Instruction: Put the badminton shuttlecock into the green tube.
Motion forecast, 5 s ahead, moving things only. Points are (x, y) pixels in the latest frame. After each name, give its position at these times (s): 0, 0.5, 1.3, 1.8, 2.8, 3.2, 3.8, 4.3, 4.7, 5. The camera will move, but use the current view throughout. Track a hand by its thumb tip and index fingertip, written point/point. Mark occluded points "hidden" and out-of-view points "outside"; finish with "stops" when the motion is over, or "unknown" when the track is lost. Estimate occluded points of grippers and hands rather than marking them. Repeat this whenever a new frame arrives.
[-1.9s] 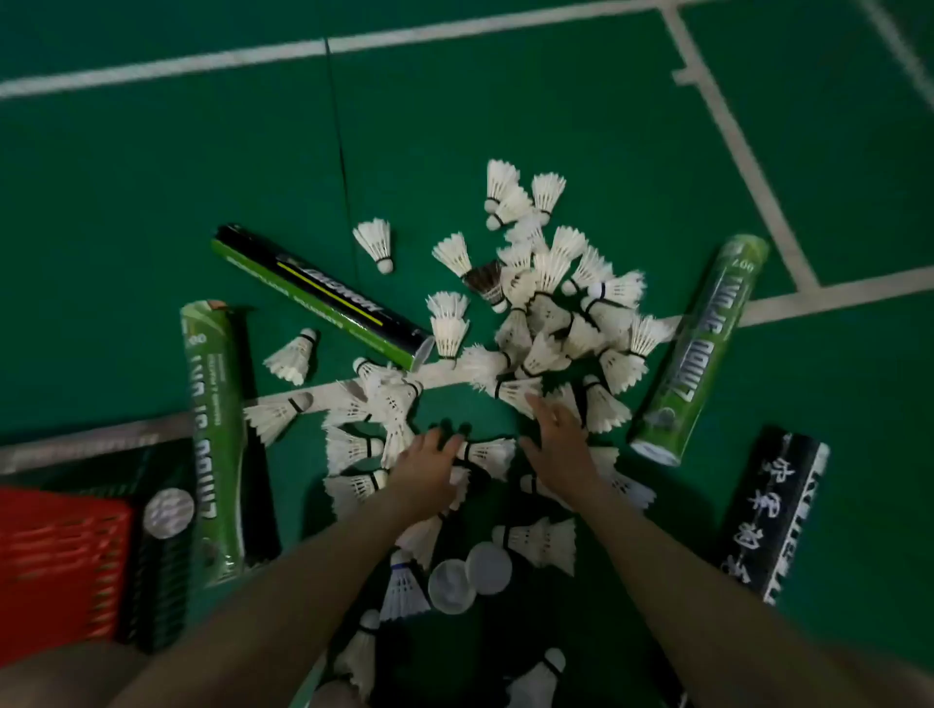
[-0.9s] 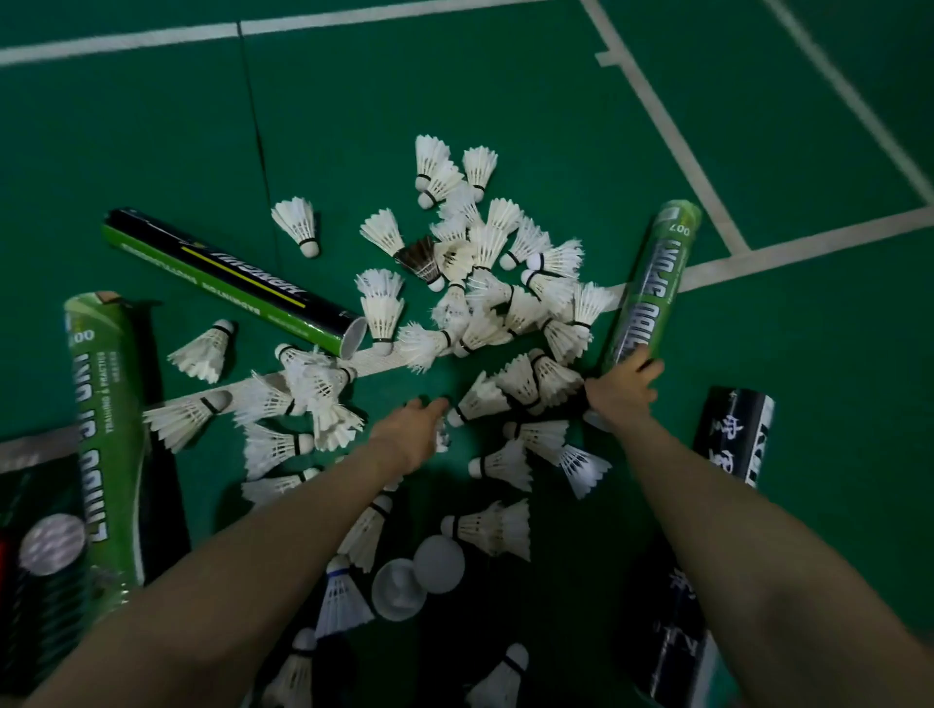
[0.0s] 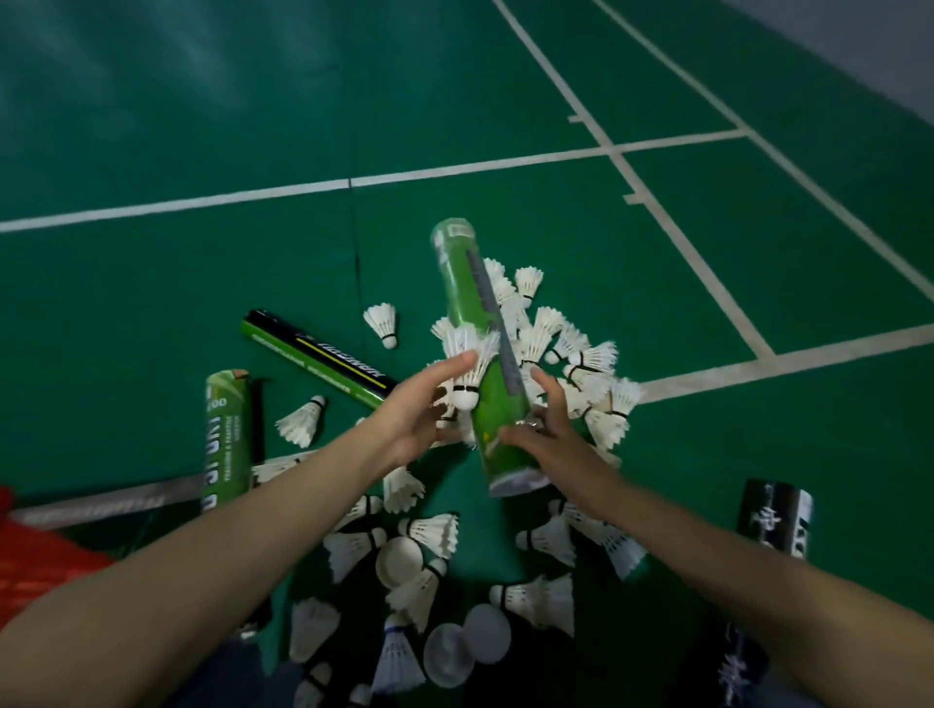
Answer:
green shuttlecock tube: (486, 358) (455, 365) (484, 432) (479, 449) (396, 467) (389, 442) (382, 471) (372, 501) (367, 497) (386, 466)
white feather shuttlecock: (467, 368) (477, 364) (505, 472) (509, 699) stops
white feather shuttlecock: (525, 469) (525, 469) (525, 469) (525, 469) (512, 442) (540, 346) hidden hidden hidden hidden
white feather shuttlecock: (550, 539) (550, 539) (550, 539) (550, 539) (550, 539) (550, 539) (550, 539) (550, 539) (569, 503) (534, 506)
white feather shuttlecock: (584, 518) (584, 518) (584, 518) (584, 518) (584, 518) (584, 518) (584, 518) (580, 506) (550, 425) (537, 397)
left hand: (481, 361)/(482, 362) (490, 370)/(486, 373) (490, 456)/(498, 417) (476, 477)/(468, 419) (443, 465)/(401, 414) (416, 478)/(400, 407) (404, 505)/(398, 438) (394, 541)/(402, 470) (390, 532)/(396, 466) (402, 502)/(398, 438)
right hand: (501, 426)/(529, 370) (467, 393)/(490, 364) (512, 363)/(494, 376) (499, 417)/(525, 416) (524, 431)/(518, 429) (556, 347)/(555, 316) (549, 393)/(551, 399) (535, 530)/(545, 520) (560, 407)/(555, 404) (554, 382)/(556, 361)

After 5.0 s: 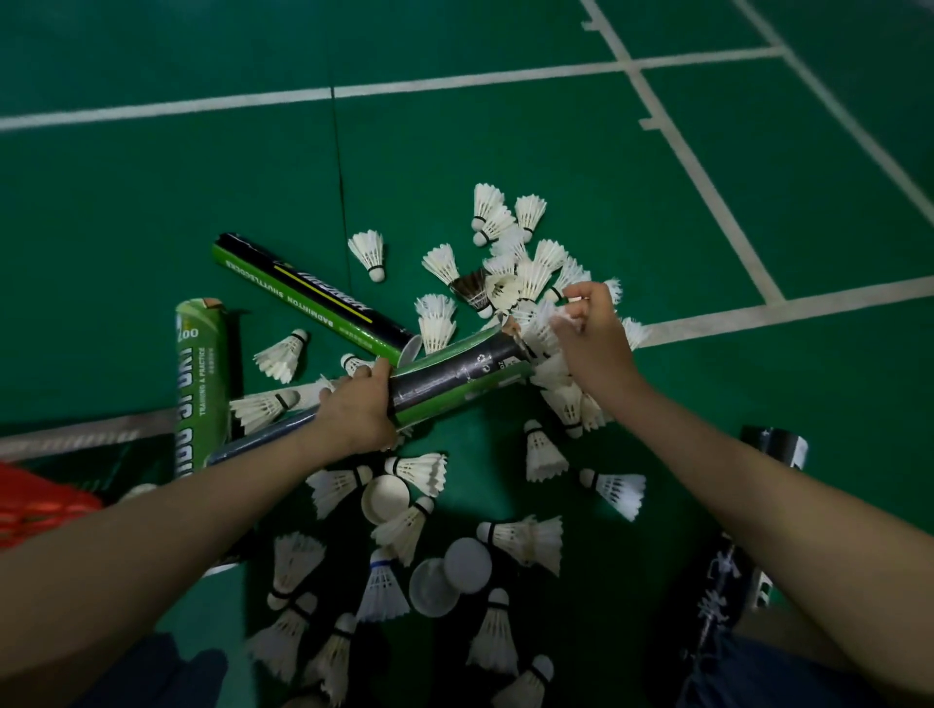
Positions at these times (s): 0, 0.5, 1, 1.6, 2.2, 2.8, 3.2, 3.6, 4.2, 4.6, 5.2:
green shuttlecock tube: (372, 401) (392, 369) (374, 386) (354, 449) (350, 430) (390, 447) (368, 461) (362, 465) (383, 454) (355, 464) (346, 469)
white feather shuttlecock: (543, 453) (543, 453) (543, 453) (510, 451) (538, 402) (550, 430) hidden hidden hidden hidden hidden
bluish white shuttlecock: (616, 492) (616, 492) (616, 492) (616, 492) (616, 492) (616, 492) (616, 492) (560, 494) (532, 473) hidden hidden
white feather shuttlecock: (541, 543) (541, 543) (541, 543) (541, 543) (541, 543) (541, 543) (541, 543) (541, 543) (541, 543) (541, 543) (539, 506)
frayed white shuttlecock: (505, 537) (505, 537) (505, 537) (505, 537) (505, 537) (505, 537) (505, 537) (505, 537) (505, 537) (505, 537) (508, 496)
left hand: (389, 440)/(385, 374) (416, 408)/(401, 335) (417, 405)/(402, 339) (424, 453)/(397, 380) (403, 449)/(403, 380) (430, 474)/(435, 404) (429, 487)/(435, 417) (415, 492)/(421, 423) (419, 491)/(424, 418) (405, 496)/(415, 423) (400, 493)/(406, 423)
right hand: (557, 316)/(561, 293) (549, 281)/(530, 272) (543, 299)/(548, 285) (494, 448)/(536, 412) (544, 388)/(540, 382) (550, 376)/(528, 364) (568, 469)/(595, 474) (577, 457)/(580, 463) (589, 380)/(549, 377) (537, 402)/(524, 407) (527, 515)/(534, 481)

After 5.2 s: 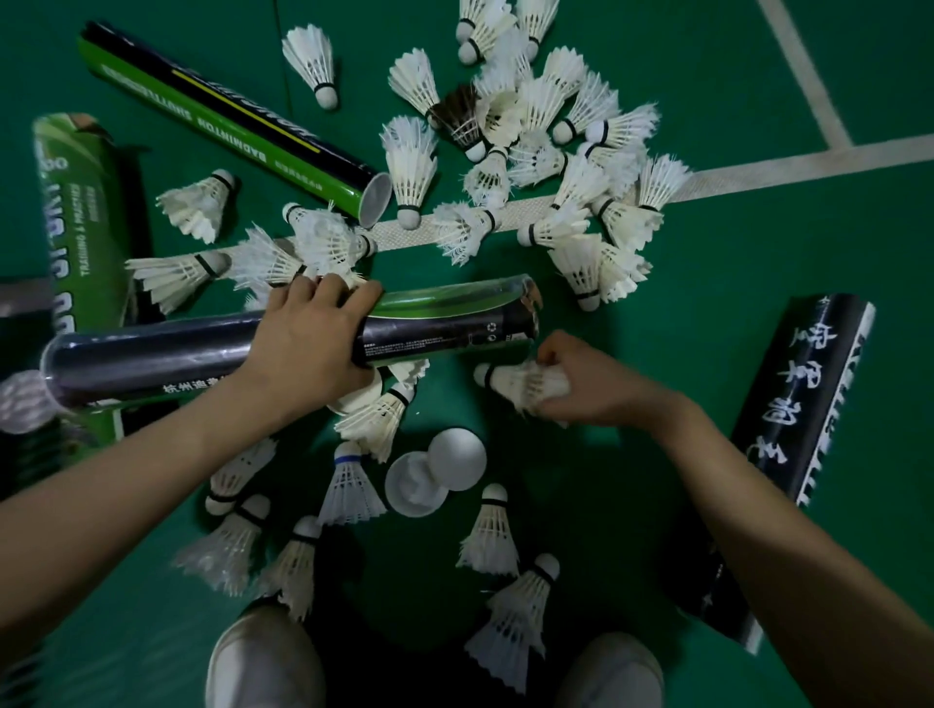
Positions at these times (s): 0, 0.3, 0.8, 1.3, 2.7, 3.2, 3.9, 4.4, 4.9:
green shuttlecock tube: (289, 343) (278, 344) (280, 326) (296, 312) (324, 292) (333, 285) (336, 230) (340, 267) (326, 286)
white feather shuttlecock: (546, 388) (563, 343) (581, 271) (580, 236) hidden hidden hidden hidden hidden
frayed white shuttlecock: (505, 381) (515, 351) (537, 313) (553, 322) stops
white feather shuttlecock: (553, 229) (553, 229) (553, 229) hidden (553, 167) hidden hidden hidden hidden
white feather shuttlecock: (578, 184) (578, 184) (578, 184) (578, 184) hidden hidden (558, 208) (572, 146) (527, 131)
left hand: (366, 375)/(370, 285) (362, 369)/(359, 278) (364, 350)/(356, 255) (374, 339)/(361, 243) (394, 314)/(369, 213) (410, 299)/(388, 204) (448, 246)/(407, 168) (443, 277)/(402, 165) (430, 298)/(387, 196)
right hand: (530, 400)/(539, 360) (547, 328)/(561, 313) (566, 283)/(556, 230) (592, 223)/(598, 173) (566, 176)/(568, 146) (566, 148)/(557, 129) (566, 175)/(569, 153) (585, 119)/(577, 97) (551, 120)/(532, 109)

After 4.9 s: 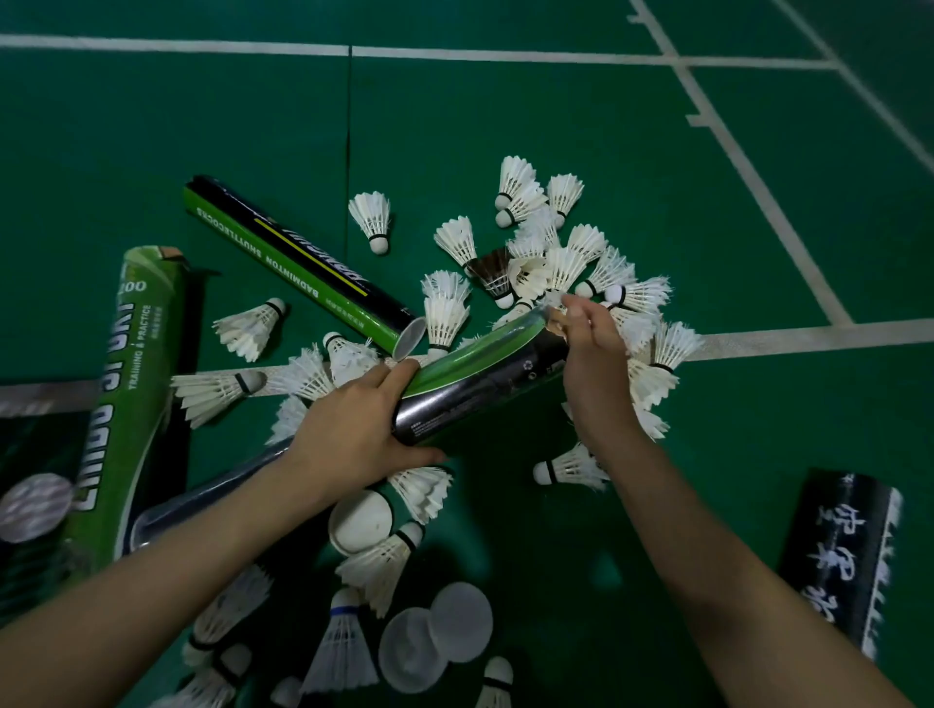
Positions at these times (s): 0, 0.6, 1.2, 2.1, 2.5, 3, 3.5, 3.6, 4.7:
green shuttlecock tube: (355, 431) (327, 434) (343, 438) (332, 445) (312, 418) (316, 427) (368, 436) (369, 438) (364, 444)
frayed white shuttlecock: hidden (469, 367) (565, 343) hidden hidden hidden hidden hidden hidden
nested white shuttlecocks: (445, 309) (445, 309) (445, 309) (445, 309) (445, 329) (471, 354) (568, 365) (604, 339) hidden
left hand: (452, 452)/(423, 349) (389, 428)/(338, 367) (405, 453)/(371, 370) (421, 456)/(390, 365) (376, 404)/(320, 338) (385, 415)/(335, 352) (437, 455)/(403, 364) (435, 460)/(403, 367) (466, 463)/(450, 376)
right hand: (577, 303)/(560, 290) (492, 386)/(469, 337) (555, 341)/(585, 304) (522, 298)/(491, 300) (445, 319)/(456, 285) (474, 333)/(476, 349) (593, 321)/(588, 358) (648, 308)/(631, 331) (643, 382)/(652, 362)

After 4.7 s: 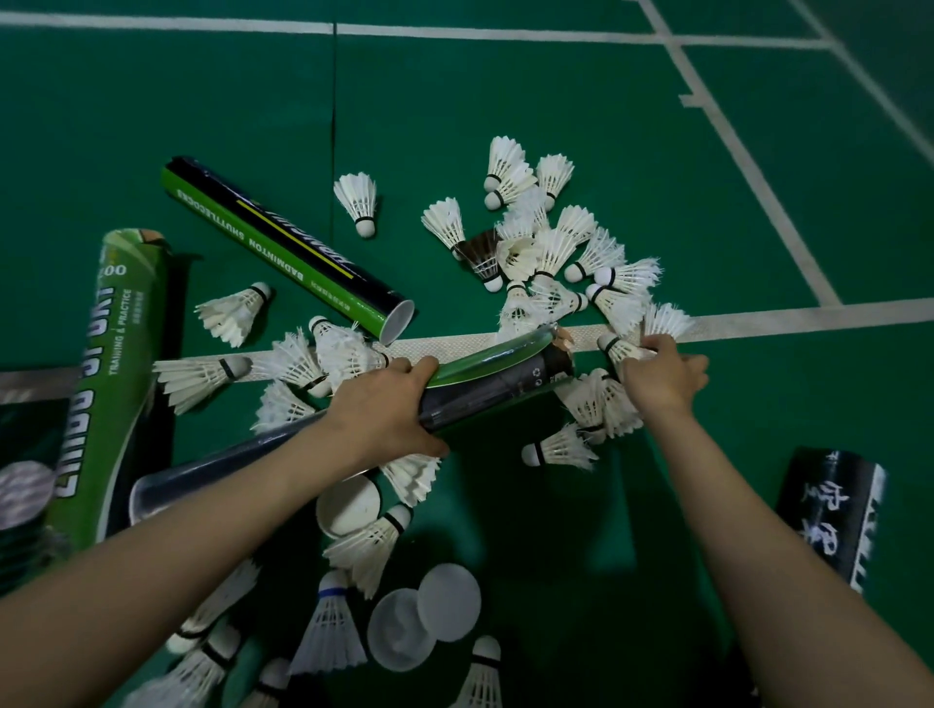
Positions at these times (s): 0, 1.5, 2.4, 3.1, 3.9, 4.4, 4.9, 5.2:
green shuttlecock tube: (350, 426) (393, 401) (393, 419) (381, 415) (387, 411) (365, 418) (341, 429) (351, 414)
white feather shuttlecock: (665, 324) (665, 324) (633, 317) hidden hidden hidden hidden hidden
white feather shuttlecock: (619, 308) hidden hidden hidden (611, 304) (576, 310) (567, 321) hidden
left hand: (454, 445)/(437, 357) (488, 427)/(464, 341) (485, 443)/(455, 356) (476, 432)/(447, 340) (467, 427)/(436, 353) (456, 447)/(437, 349) (440, 451)/(418, 348) (452, 436)/(424, 334)
right hand: (632, 363)/(641, 343) (591, 286)/(565, 292) (650, 295)/(680, 272) (597, 287)/(560, 280) (590, 302)/(594, 296) (582, 282)/(576, 275) (594, 273)/(545, 277) (571, 269)/(522, 270)

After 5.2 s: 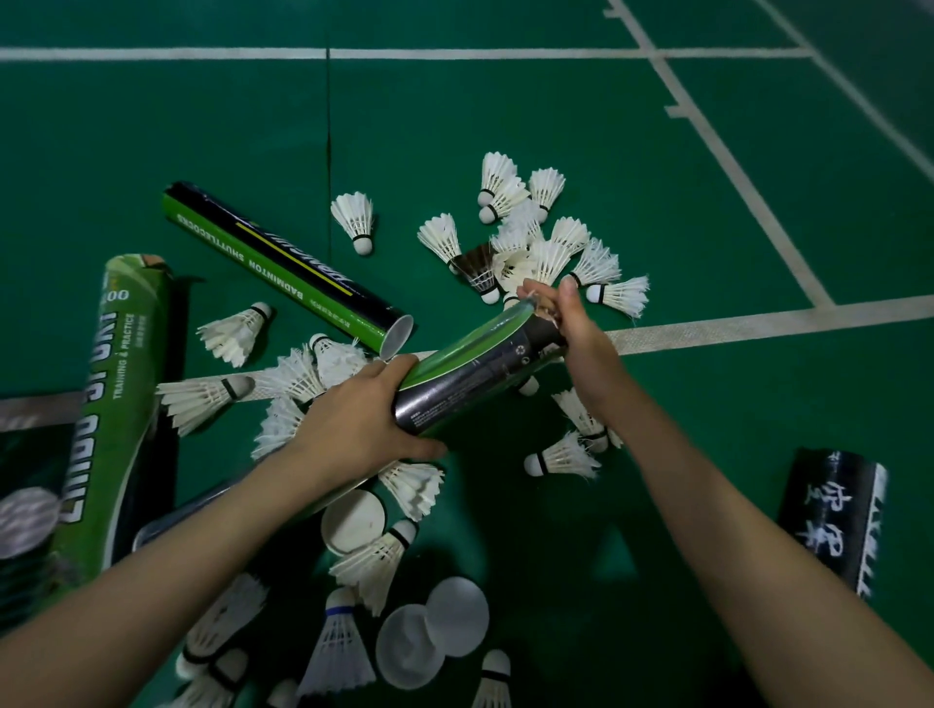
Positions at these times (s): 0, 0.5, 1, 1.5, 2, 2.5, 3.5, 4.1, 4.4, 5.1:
green shuttlecock tube: (355, 431) (348, 430) (346, 434) (345, 429) (336, 441) (335, 437) (324, 473) (321, 471) (329, 464) (347, 459)
frayed white shuttlecock: hidden (546, 304) (561, 300) (591, 353) (617, 332) (562, 315) hidden hidden hidden hidden
white feather shuttlecock: (582, 418) (582, 418) (582, 418) (582, 418) (582, 418) (582, 418) (592, 409) (597, 352) (570, 331) (584, 357)
left hand: (456, 449)/(425, 348) (439, 438)/(406, 354) (443, 444)/(403, 353) (459, 435)/(419, 339) (450, 448)/(410, 350) (449, 458)/(412, 353) (462, 475)/(430, 392) (449, 470)/(414, 382) (456, 465)/(416, 373) (452, 487)/(429, 386)
right hand: (567, 281)/(519, 283) (559, 339)/(537, 294) (550, 304)/(570, 301) (594, 304)/(594, 315) (659, 276)/(634, 285) (591, 265)/(542, 285) (591, 405)/(608, 377) (582, 353)/(612, 338) (585, 313)/(571, 323) (621, 306)/(561, 300)

